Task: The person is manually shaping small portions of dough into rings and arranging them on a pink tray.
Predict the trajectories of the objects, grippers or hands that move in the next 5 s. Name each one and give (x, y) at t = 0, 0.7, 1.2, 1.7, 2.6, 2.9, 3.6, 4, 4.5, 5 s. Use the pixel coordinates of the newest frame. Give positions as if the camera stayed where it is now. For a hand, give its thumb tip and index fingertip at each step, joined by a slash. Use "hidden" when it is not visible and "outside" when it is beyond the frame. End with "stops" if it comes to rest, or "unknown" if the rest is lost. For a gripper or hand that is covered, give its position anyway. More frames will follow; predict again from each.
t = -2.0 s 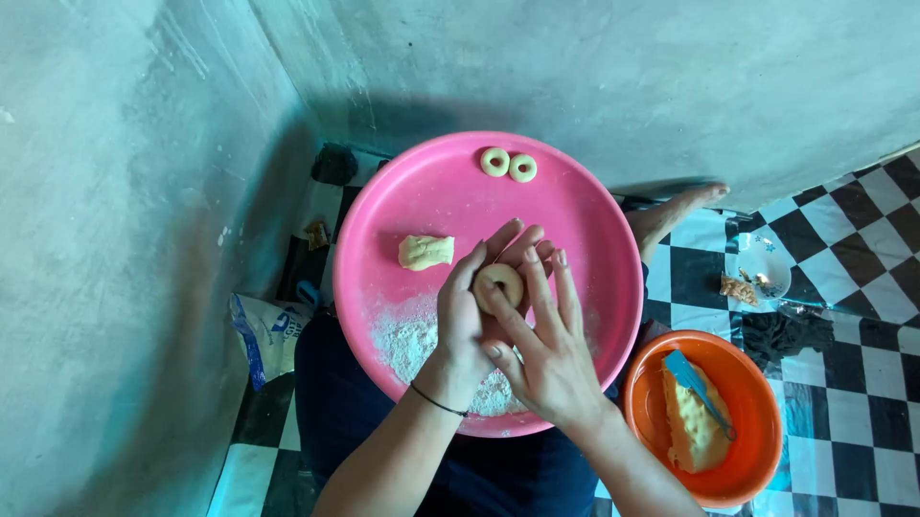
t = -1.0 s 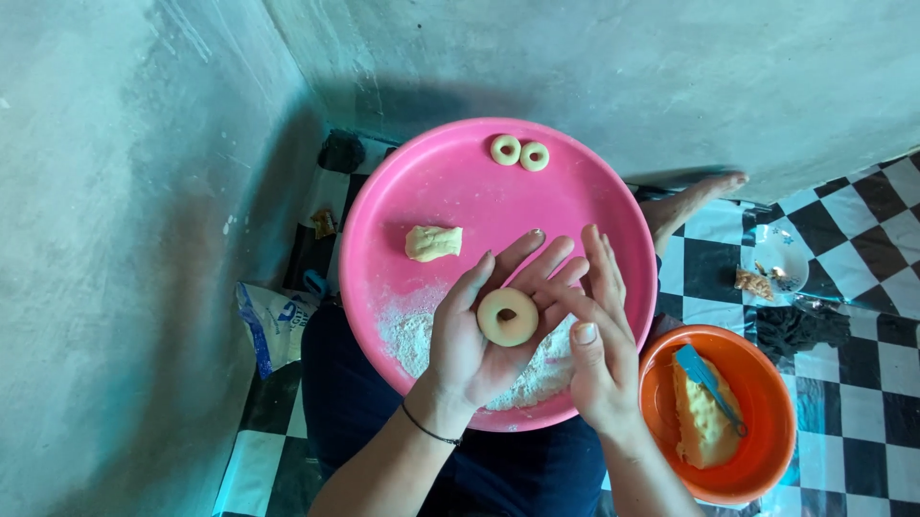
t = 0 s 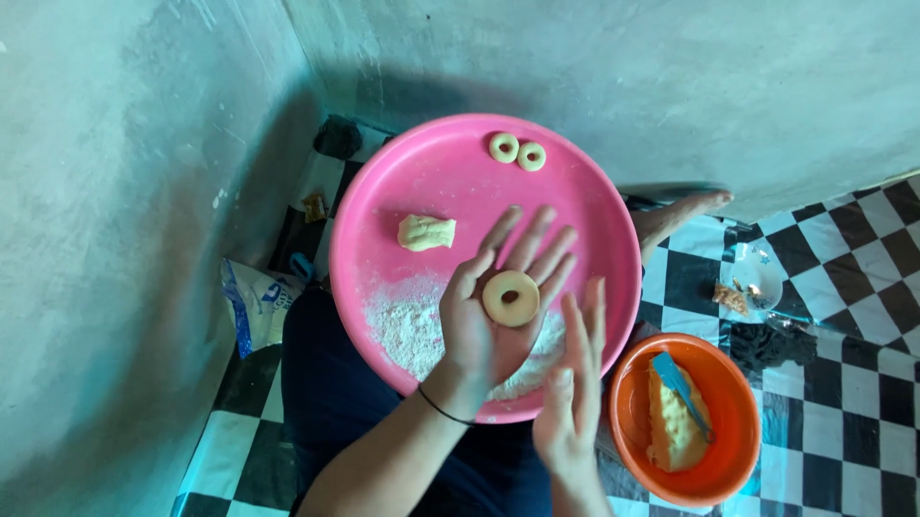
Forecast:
pale dough ring: (510, 297) (513, 302) (519, 310) (519, 310) (526, 315) (520, 308) (502, 300) (498, 295) (506, 296) (506, 297)
left hand: (488, 253)/(517, 206) (482, 244)/(531, 216) (481, 250)/(529, 221) (481, 248)/(537, 226) (502, 257)/(556, 243) (501, 261)/(548, 251) (460, 247)/(508, 227) (459, 237)/(504, 215) (472, 242)/(516, 221) (475, 241)/(519, 218)
right hand: (557, 359)/(566, 298) (543, 359)/(543, 303) (521, 354)/(530, 295) (512, 353)/(498, 306) (511, 342)/(522, 315) (511, 341)/(519, 307) (488, 360)/(487, 302) (494, 345)/(497, 298) (484, 336)/(489, 285) (501, 335)/(503, 295)

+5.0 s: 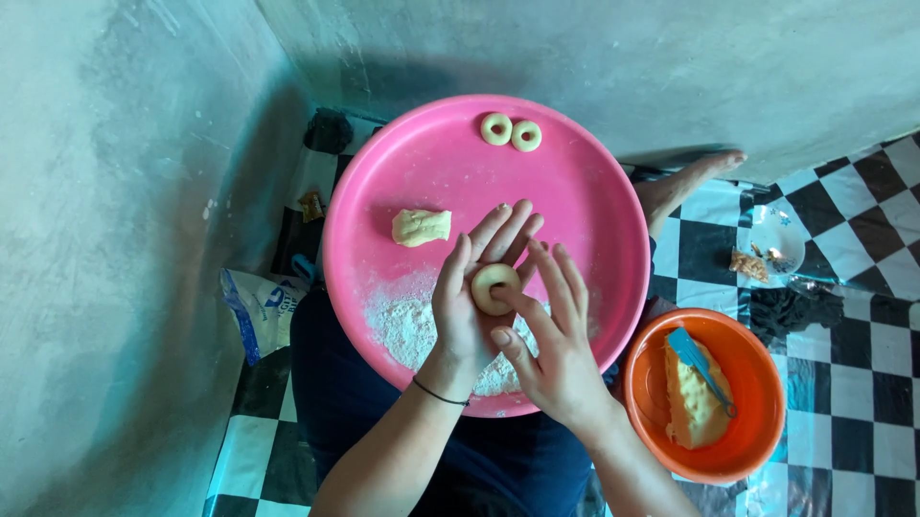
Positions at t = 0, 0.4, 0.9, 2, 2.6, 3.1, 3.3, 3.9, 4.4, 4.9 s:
pale dough ring: (496, 289) (501, 286) (501, 289) (516, 303) (514, 309) (492, 297) (490, 300) (497, 312) (498, 308) (498, 293)
left hand: (459, 232)/(505, 204) (479, 239)/(525, 223) (474, 245)/(493, 211) (509, 267)/(532, 215) (485, 241)/(537, 218) (483, 258)/(498, 212) (456, 251)/(491, 208) (435, 253)/(512, 225) (482, 255)/(513, 220) (478, 254)/(519, 250)
right hand: (492, 329)/(493, 287) (492, 316)/(505, 285) (564, 322)/(600, 258) (588, 324)/(573, 266) (575, 293)/(516, 267) (584, 313)/(554, 256) (525, 340)/(515, 281) (529, 339)/(528, 274) (492, 347)/(504, 309) (489, 321)/(499, 291)

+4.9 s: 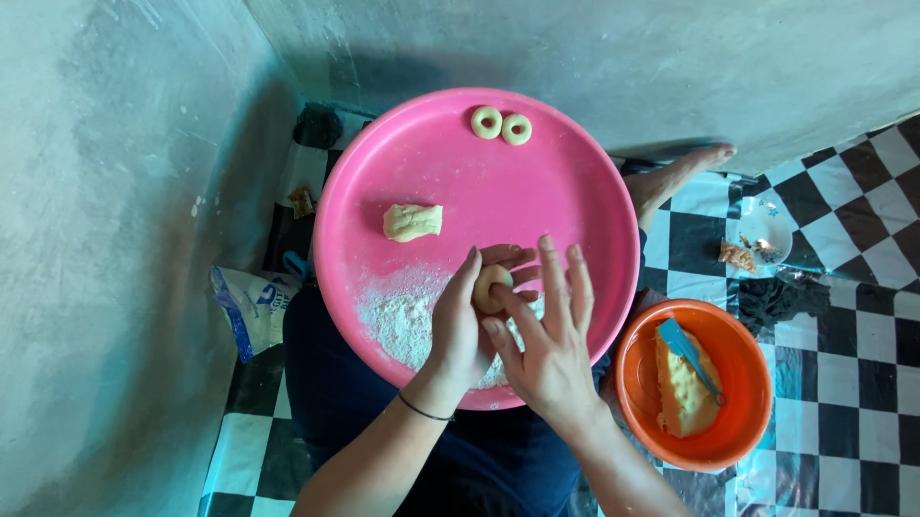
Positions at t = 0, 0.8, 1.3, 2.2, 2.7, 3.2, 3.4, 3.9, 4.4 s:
pale dough ring: (493, 289) (483, 287) (496, 296) (496, 295) (504, 278) (509, 246) (509, 249) (505, 249) (544, 161)
left hand: (473, 249)/(514, 246) (470, 248)/(490, 214) (486, 258)/(505, 215) (477, 241)/(525, 224) (493, 243)/(522, 236) (447, 229)/(455, 216) (485, 262)/(486, 239) (484, 282)/(483, 250) (479, 284)/(481, 250)
right hand: (484, 316)/(494, 286) (554, 317)/(585, 263) (532, 308)/(515, 265) (496, 328)/(499, 293) (498, 296)/(507, 275) (527, 255)/(532, 226) (504, 269)/(509, 242) (497, 257)/(506, 251) (527, 188)/(538, 163)

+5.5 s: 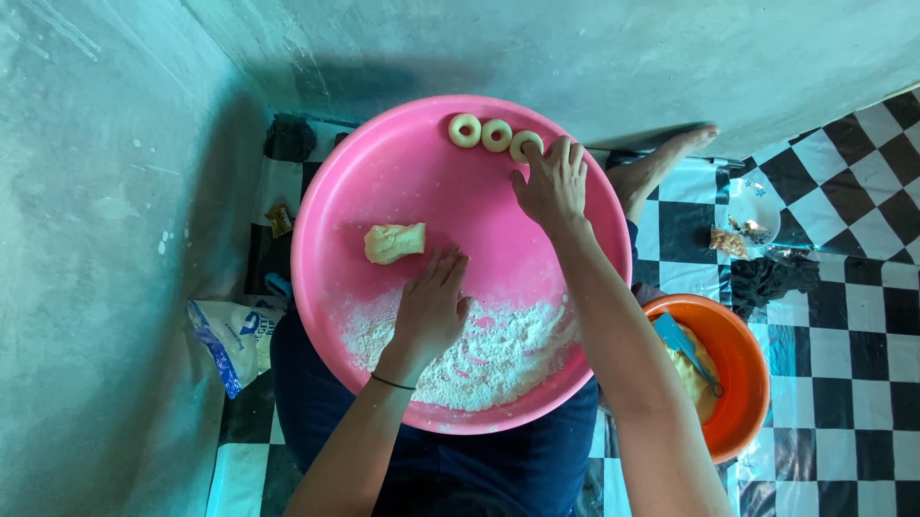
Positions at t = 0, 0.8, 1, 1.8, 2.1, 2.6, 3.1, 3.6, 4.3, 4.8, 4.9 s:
thick log of dough: (394, 243) (394, 243) (394, 243) (405, 244) (403, 234) (437, 233) (442, 231) (430, 231) (425, 222) (426, 237) (416, 238)
blue spatula: (681, 346) (681, 346) (681, 346) (681, 346) (688, 349) (682, 357) (603, 278) (466, 250) (448, 230) (485, 259) (528, 265)
left hand: (468, 297)/(467, 258) (484, 277)/(481, 256) (493, 266)/(547, 253) (423, 251)/(396, 202) (417, 239)/(400, 221) (448, 239)/(434, 205) (448, 241)/(442, 213) (435, 242)/(431, 221) (438, 235)/(433, 230) (428, 235)/(423, 232) (420, 239)/(416, 232)
right hand: (516, 174)/(529, 154) (529, 281)/(521, 256) (471, 366)/(478, 291) (671, 364)/(705, 336) (659, 368)/(692, 346) (670, 354)/(683, 356) (583, 284)/(587, 287) (468, 256)/(476, 271) (446, 247)/(459, 253) (480, 277)/(490, 285) (520, 280)/(523, 296)

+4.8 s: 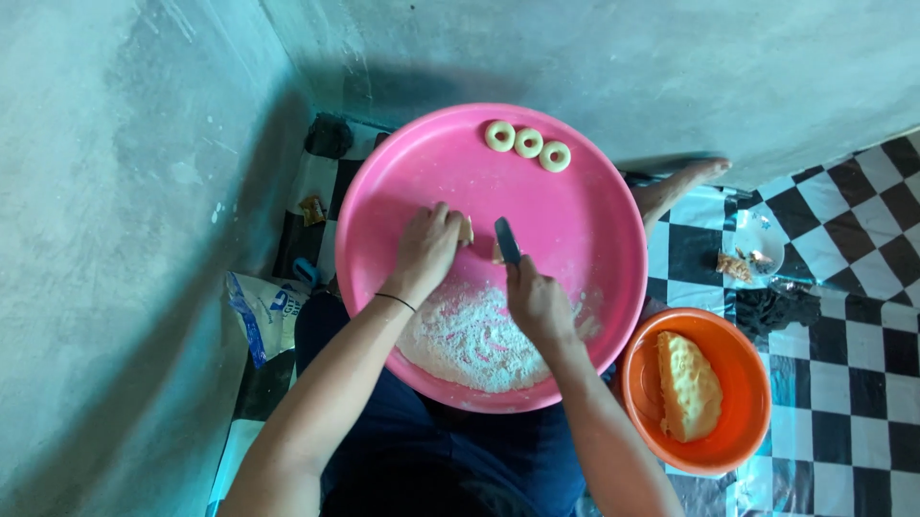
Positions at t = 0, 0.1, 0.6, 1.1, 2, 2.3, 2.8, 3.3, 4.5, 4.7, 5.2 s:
thick log of dough: (460, 230) (451, 231) (419, 234) stops
blue spatula: (512, 254) (552, 262) (676, 400) (649, 369) stops
small piece of dough: (497, 251) (497, 251) (515, 256) (541, 286) (476, 275) (473, 271) (479, 286) (511, 226) (489, 279) (484, 248) hidden
left hand: (460, 230)/(456, 228) (452, 234)/(449, 227) (510, 274)/(511, 236) (523, 278)/(529, 250) (490, 286)/(491, 240) (491, 284)/(484, 256) (500, 303)/(498, 279) (407, 242)/(407, 236) (477, 242)/(483, 270) (475, 226)/(475, 246) (353, 208)/(390, 255)
right hand: (506, 271)/(514, 281) (543, 276)/(544, 292) (663, 415)/(681, 394) (542, 299)/(555, 256) (504, 262)/(503, 247) (495, 280)/(498, 256) (498, 303)/(490, 283) (525, 236)/(527, 220) (539, 297)/(541, 261) (580, 280)/(577, 250) (688, 298)/(684, 273)

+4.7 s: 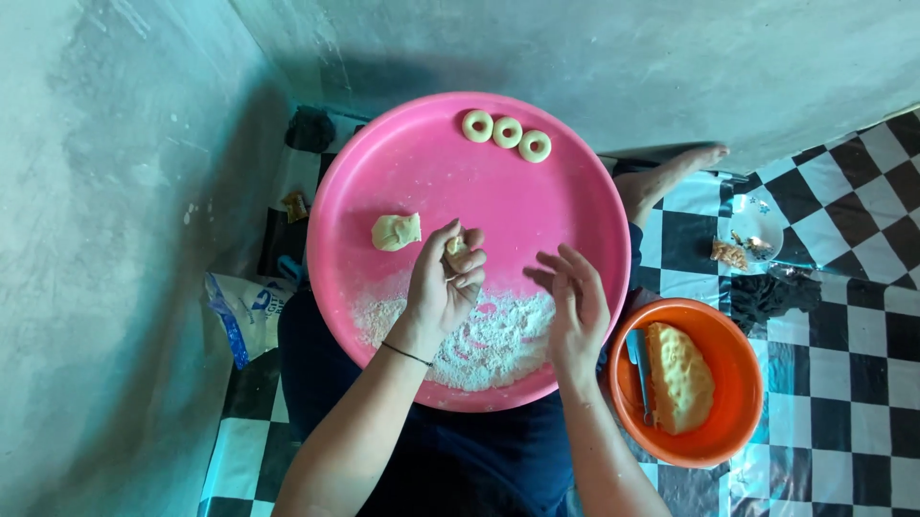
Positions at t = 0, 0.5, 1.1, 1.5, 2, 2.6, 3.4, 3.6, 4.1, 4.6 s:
small piece of dough: (456, 248) hidden hidden hidden (510, 238) (509, 235) (500, 252) (502, 239) (496, 254) (503, 249)
left hand: (456, 221)/(456, 242) (325, 206)/(364, 254) (428, 246)/(486, 227) (439, 215)/(469, 202) (473, 257)/(474, 231) (468, 255)/(469, 236) (464, 251)/(463, 239) (457, 253)/(462, 241) (460, 250)/(456, 243) (464, 249)/(466, 242)
right hand: (565, 275)/(561, 244) (674, 295)/(670, 269) (438, 346)/(448, 276) (478, 309)/(464, 286) (512, 234)/(505, 208) (489, 248)/(491, 253) (498, 233)/(511, 250) (482, 251)/(490, 258) (500, 229)/(496, 224) (526, 211)/(520, 197)

